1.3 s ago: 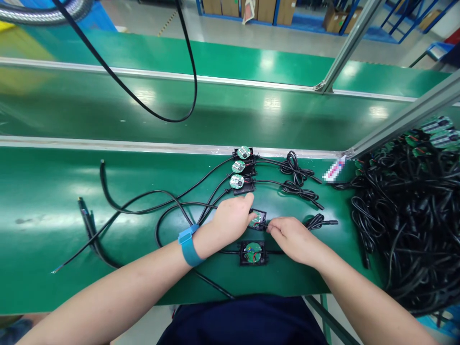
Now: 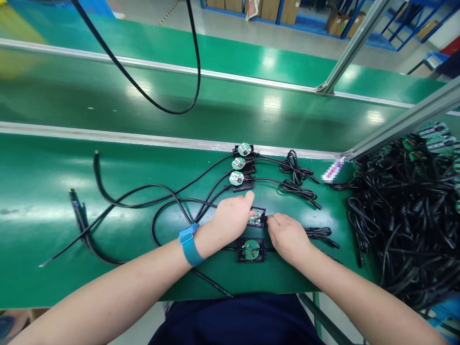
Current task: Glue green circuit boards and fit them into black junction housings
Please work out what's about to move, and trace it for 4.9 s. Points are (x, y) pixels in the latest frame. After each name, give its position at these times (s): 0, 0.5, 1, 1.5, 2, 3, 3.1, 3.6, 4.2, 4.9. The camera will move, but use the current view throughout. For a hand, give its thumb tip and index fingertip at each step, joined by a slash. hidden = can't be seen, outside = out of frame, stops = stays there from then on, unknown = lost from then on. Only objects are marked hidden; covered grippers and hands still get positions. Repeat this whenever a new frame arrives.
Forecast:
black junction housing with green circuit board and cables: (257, 218) (252, 222) (256, 222) (263, 223) (261, 222) (264, 221) (264, 221) (262, 219) (259, 222) (252, 227)
left hand: (253, 214)/(249, 204) (254, 213)/(250, 204) (244, 211)/(243, 217) (238, 214)/(241, 221) (233, 211)/(242, 218) (232, 221)/(233, 225) (235, 221)/(236, 225) (236, 223)/(238, 225) (233, 221)/(234, 224) (242, 231)/(248, 212)
right hand: (271, 224)/(268, 225) (270, 226)/(262, 214) (258, 229)/(256, 218) (262, 225)/(250, 211) (261, 226)/(250, 213) (262, 228)/(248, 213) (261, 229)/(247, 213) (262, 229)/(246, 212) (260, 229)/(247, 212) (258, 232)/(248, 220)

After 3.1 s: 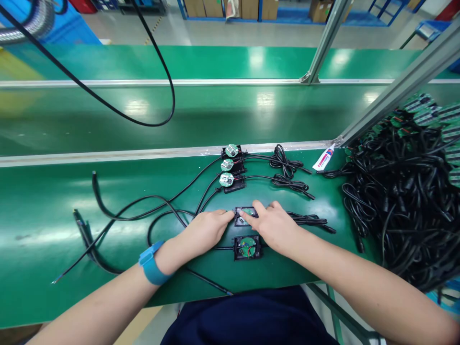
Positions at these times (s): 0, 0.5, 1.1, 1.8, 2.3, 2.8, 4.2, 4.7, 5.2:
black junction housing with green circuit board and cables: (231, 182) (231, 182) (231, 182) (231, 182) (231, 181) (233, 192) (238, 191) (240, 193) (240, 195)
left hand: (228, 221)/(231, 225) (229, 222)/(232, 224) (227, 221)/(229, 224) (236, 230)/(240, 211) (219, 194)/(217, 190) (220, 201)/(221, 192) (235, 187)/(231, 182) (237, 191)/(232, 187) (237, 192)/(232, 187)
right hand: (255, 226)/(240, 212) (256, 226)/(239, 211) (254, 226)/(240, 211) (251, 229)/(241, 219) (249, 180)/(247, 178) (257, 193)/(258, 196) (256, 197)/(256, 201) (254, 191)/(253, 198) (253, 191)/(255, 197)

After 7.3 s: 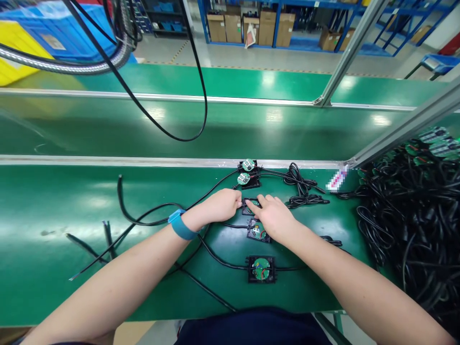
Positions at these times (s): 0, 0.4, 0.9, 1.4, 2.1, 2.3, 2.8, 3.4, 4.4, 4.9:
black junction housing with green circuit board and cables: (249, 207) (251, 207) (253, 207) (253, 208) (252, 219) (252, 215) stops
left hand: (239, 204)/(237, 210) (240, 200)/(238, 204) (251, 215)/(249, 206) (249, 212)/(251, 206) (247, 219)/(250, 211) (235, 194)/(234, 185) (240, 186)/(235, 178) (240, 175)/(238, 179) (241, 176)/(239, 177) (235, 179)/(234, 181)
right hand: (258, 213)/(247, 202) (256, 215)/(247, 203) (257, 216)/(255, 205) (255, 216)/(255, 211) (256, 224)/(256, 219) (265, 186)/(262, 182) (265, 176)/(264, 182) (269, 176)/(267, 178) (268, 177)/(267, 178) (264, 185)/(264, 182)

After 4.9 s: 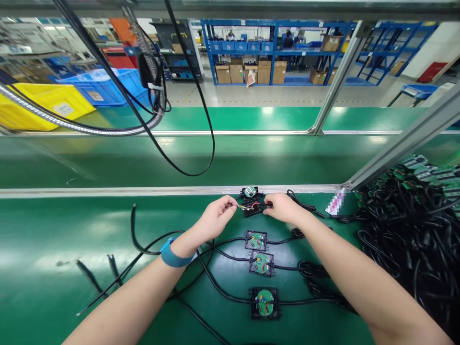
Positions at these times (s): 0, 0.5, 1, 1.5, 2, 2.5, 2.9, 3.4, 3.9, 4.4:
black junction housing with green circuit board and cables: (252, 208) (250, 209) (253, 209) (252, 212) (254, 212) (254, 217) (255, 220) stops
left hand: (237, 208)/(237, 210) (236, 210)/(237, 210) (244, 204)/(248, 206) (241, 206)/(246, 208) (246, 204)/(250, 206) (244, 205)/(248, 208) (250, 209)/(254, 212) (255, 211)/(257, 212) (254, 218)/(256, 213) (251, 220)/(254, 216)
right hand: (265, 211)/(265, 208) (291, 202)/(287, 194) (292, 216)/(290, 208) (270, 222)/(260, 218) (265, 222)/(260, 205) (263, 224)/(259, 208) (265, 221)/(262, 224) (264, 222)/(267, 226) (263, 225)/(265, 228) (272, 228)/(266, 223)

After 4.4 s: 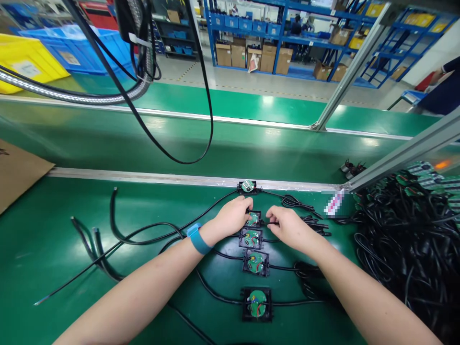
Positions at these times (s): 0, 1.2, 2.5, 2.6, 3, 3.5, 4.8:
black junction housing with green circuit board and cables: (247, 187) (247, 187) (247, 187) (247, 187) (247, 187) (247, 187) (252, 206)
left hand: (248, 216)/(251, 213) (247, 216)/(250, 213) (238, 215)/(236, 223) (238, 216)/(235, 225) (235, 219)/(234, 226) (237, 216)/(234, 220) (242, 206)/(243, 202)

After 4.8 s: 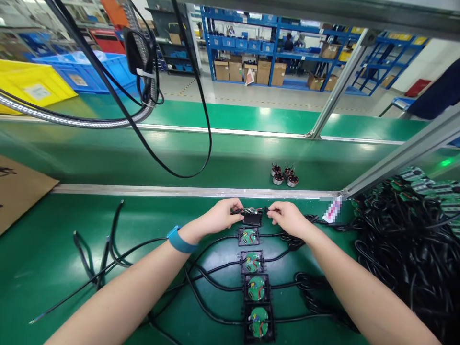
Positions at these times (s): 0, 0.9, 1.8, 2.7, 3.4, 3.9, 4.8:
left hand: (241, 217)/(242, 212) (253, 209)/(250, 207) (253, 214)/(253, 209) (253, 213)/(253, 210) (253, 213)/(254, 211) (245, 211)/(244, 214) (245, 214)/(244, 219)
right hand: (268, 214)/(266, 218) (269, 225)/(267, 229) (268, 219)/(268, 226) (265, 216)/(265, 224) (263, 223)/(258, 215) (251, 227)/(255, 221) (248, 236)/(251, 221)

